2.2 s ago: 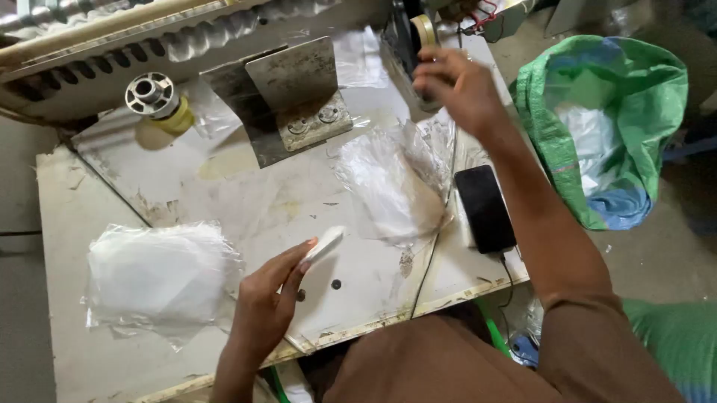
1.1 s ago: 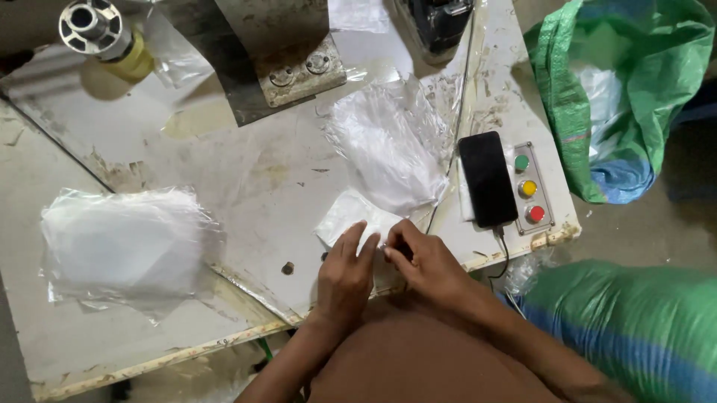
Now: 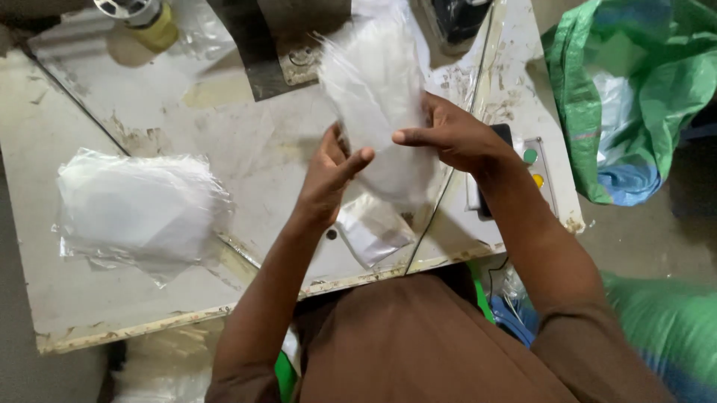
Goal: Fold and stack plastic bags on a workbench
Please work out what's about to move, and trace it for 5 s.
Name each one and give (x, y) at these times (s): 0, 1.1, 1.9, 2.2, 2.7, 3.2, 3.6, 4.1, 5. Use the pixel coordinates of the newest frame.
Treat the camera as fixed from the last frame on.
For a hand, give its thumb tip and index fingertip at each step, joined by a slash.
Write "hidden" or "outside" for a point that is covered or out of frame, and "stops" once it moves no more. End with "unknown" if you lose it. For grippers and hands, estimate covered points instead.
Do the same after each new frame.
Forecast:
bundle of clear plastic bags: (379, 106) (351, 307) (342, 197) (335, 219) (367, 176) (330, 211) (326, 190) (304, 204) (340, 211)
single clear plastic bag: hidden hidden hidden hidden (174, 236) (289, 222) (271, 165) (298, 203) (340, 210)
left hand: (378, 155)/(356, 114) (307, 313)/(313, 296) (317, 222)/(296, 187) (307, 224)/(283, 197) (190, 242)/(192, 241) (298, 235)/(307, 229) (300, 224)/(297, 206) (358, 244)/(377, 221) (344, 219)/(329, 182)
right hand: (386, 140)/(381, 112) (374, 294)/(347, 292) (359, 214)/(357, 194) (344, 242)/(343, 220) (366, 186)/(365, 169) (336, 217)/(325, 198) (340, 193)/(325, 187) (341, 216)/(335, 219) (340, 244)/(333, 199)

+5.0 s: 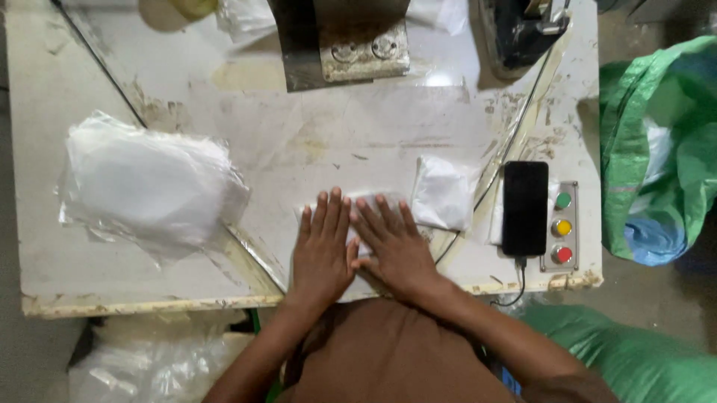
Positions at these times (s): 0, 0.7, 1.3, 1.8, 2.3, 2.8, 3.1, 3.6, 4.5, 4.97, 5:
folded white plastic bag packet: (444, 194) (444, 194) (444, 194) (444, 194) (444, 194) (444, 194) (444, 194) (435, 218) hidden hidden hidden
bundle of clear plastic bags: (354, 229) (367, 244) (383, 279) (353, 196) (373, 220) (401, 216) (455, 252) (443, 213) hidden hidden hidden
single clear plastic bag: (354, 229) (367, 239) (383, 279) (353, 196) (373, 220) (401, 216) (455, 252) (443, 213) hidden hidden hidden
left hand: (358, 240)/(349, 199) (361, 239)/(356, 215) (372, 264)/(377, 233) (328, 221)/(339, 200) (359, 244)/(372, 228) (415, 251)/(419, 240) (443, 244)/(450, 248) (450, 248)/(432, 216) (346, 168)/(334, 142) (338, 173)/(333, 148) (339, 173)/(333, 148)
right hand: (348, 264)/(349, 215) (374, 232)/(370, 208) (387, 262)/(385, 253) outside (565, 22)/(548, 32) (415, 250)/(425, 241) (458, 250)/(490, 234) (450, 241)/(457, 214) (525, 99)/(542, 77) (426, 14)/(449, 7) (427, 12)/outside

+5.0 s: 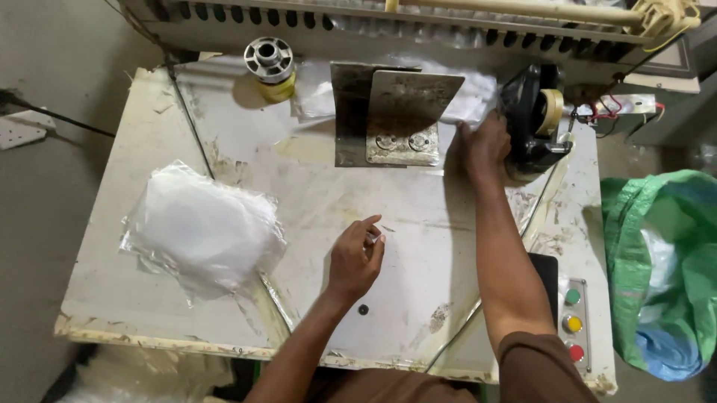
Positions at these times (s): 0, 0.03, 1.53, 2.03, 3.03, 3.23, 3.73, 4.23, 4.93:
bundle of clear plastic bags: (330, 98) (330, 98) (514, 109) (464, 186) (346, 265) (334, 278) (339, 304) (333, 299) (293, 246)
bundle of clear plastic bags: (470, 98) (472, 98) (590, 134) (585, 297) (444, 262) (447, 265) (442, 308) (431, 289) (479, 252)
left hand: (382, 241)/(381, 219) (383, 241)/(381, 219) (465, 226)/(452, 199) (448, 186)/(453, 179) (366, 259)/(364, 214) (353, 278)/(358, 224) (360, 285)/(359, 283) (342, 272)/(341, 263) (272, 248)/(275, 238)
right hand: (462, 125)/(481, 122) (463, 123)/(482, 117) (555, 120)/(566, 131) (580, 306)/(601, 292) (429, 269)/(442, 227) (415, 286)/(422, 231) (425, 283)/(427, 286) (433, 269)/(437, 272) (507, 246)/(505, 236)

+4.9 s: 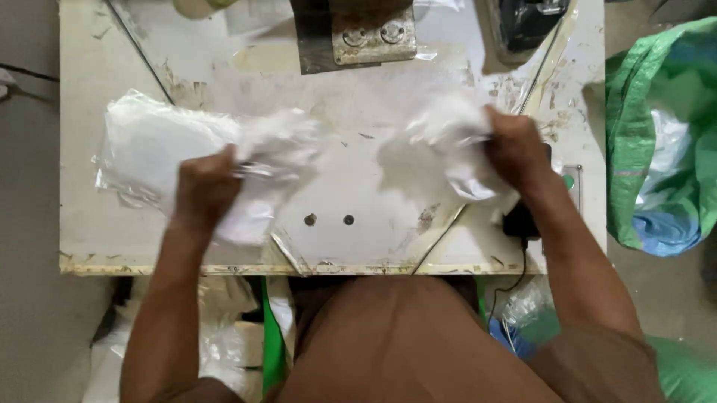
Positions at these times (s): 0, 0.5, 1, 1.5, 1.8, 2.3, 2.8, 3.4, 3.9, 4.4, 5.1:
bundle of clear plastic bags: (267, 168) (298, 163) (343, 195) (368, 171) (370, 157) (368, 158) (386, 266) (372, 267) (368, 197) (404, 185) (355, 180)
bundle of clear plastic bags: (459, 146) (445, 133) (443, 123) stops
single clear plastic bag: hidden hidden hidden hidden hidden hidden hidden hidden hidden (187, 175) (262, 203)
left hand: (238, 167)/(238, 155) (282, 180)/(285, 188) (314, 174)/(324, 170) (337, 158)/(357, 164) (370, 165)/(360, 167) (368, 175)/(364, 171) (348, 288)/(325, 311) (363, 273)/(362, 251) (338, 195)/(337, 161) (238, 182)/(219, 174) (292, 212)/(279, 203)
right hand: (487, 133)/(484, 121) (450, 100)/(481, 98) (463, 115)/(526, 67) (384, 171)/(383, 159) (372, 147)/(367, 155) (371, 157)/(380, 154) (425, 276)/(418, 267) (391, 243)/(364, 255) (393, 209)/(394, 202) (400, 195)/(400, 177) (365, 195)/(358, 171)

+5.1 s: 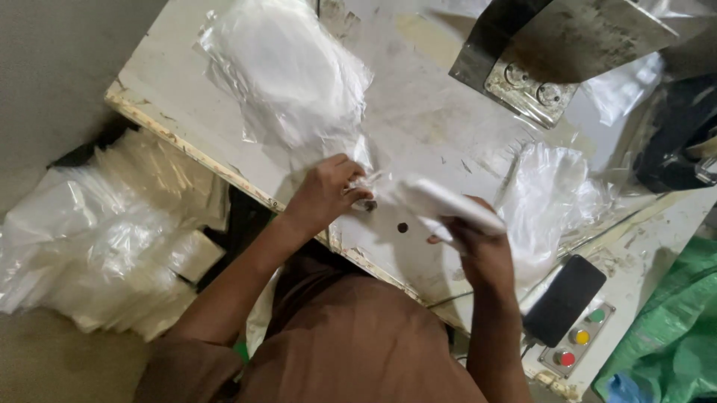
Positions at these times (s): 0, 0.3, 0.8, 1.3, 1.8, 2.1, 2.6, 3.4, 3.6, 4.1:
bundle of clear plastic bags: (448, 206) (515, 226) (419, 268) (499, 251) (504, 193) (449, 237) (433, 233) (415, 249) (406, 263) (410, 274)
single clear plastic bag: (353, 168) (353, 159) (419, 233) (484, 228) (504, 193) (449, 237) (433, 233) (417, 244) (406, 263) (410, 274)
single clear plastic bag: (334, 140) (342, 149) (359, 165) stops
left hand: (376, 195)/(365, 178) (364, 181)/(346, 171) (422, 245)/(426, 243) (462, 241)/(491, 209) (479, 260)/(500, 257) (467, 258)/(476, 214) (458, 240)/(471, 200) (442, 241)/(444, 209) (425, 249)/(434, 233) (438, 261)/(445, 250)
right hand: (448, 225)/(457, 200) (503, 245)/(521, 230) (423, 285)/(429, 252) (510, 253)/(507, 247) (504, 233)/(502, 223) (472, 240)/(461, 241) (464, 243)/(489, 212) (462, 250)/(475, 224) (445, 248)/(446, 238) (459, 268)/(459, 267)

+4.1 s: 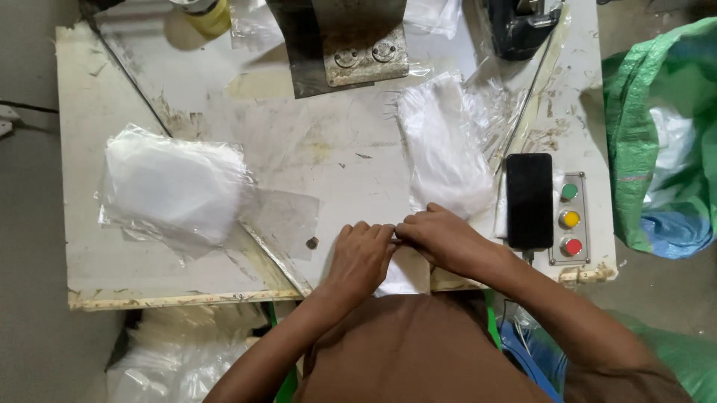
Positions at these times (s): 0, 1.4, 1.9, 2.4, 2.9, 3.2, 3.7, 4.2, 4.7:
bundle of clear plastic bags: (401, 266) (372, 204) (389, 209) (424, 240) (398, 239) stops
bundle of clear plastic bags: (446, 146) (446, 146) (446, 146) (446, 146) (437, 143) (448, 165) (394, 317) (359, 301) (358, 276)
single clear plastic bag: (401, 266) (372, 204) (389, 209) (424, 240) (398, 239) stops
left hand: (394, 248)/(391, 236) (364, 235)/(379, 219) (389, 239)/(396, 226) (412, 238)/(419, 236) (406, 162)/(395, 151) (410, 157)/(386, 139) (358, 289)/(377, 280) (349, 309)/(368, 285) (358, 265)/(345, 261)
right hand: (407, 245)/(405, 244) outside/(522, 23) (518, 86)/(511, 87) (420, 228)/(460, 210) (429, 163)/(461, 147) (442, 165)/(453, 152) (408, 314)/(393, 300) (379, 324)/(352, 293) (367, 285)/(367, 277)

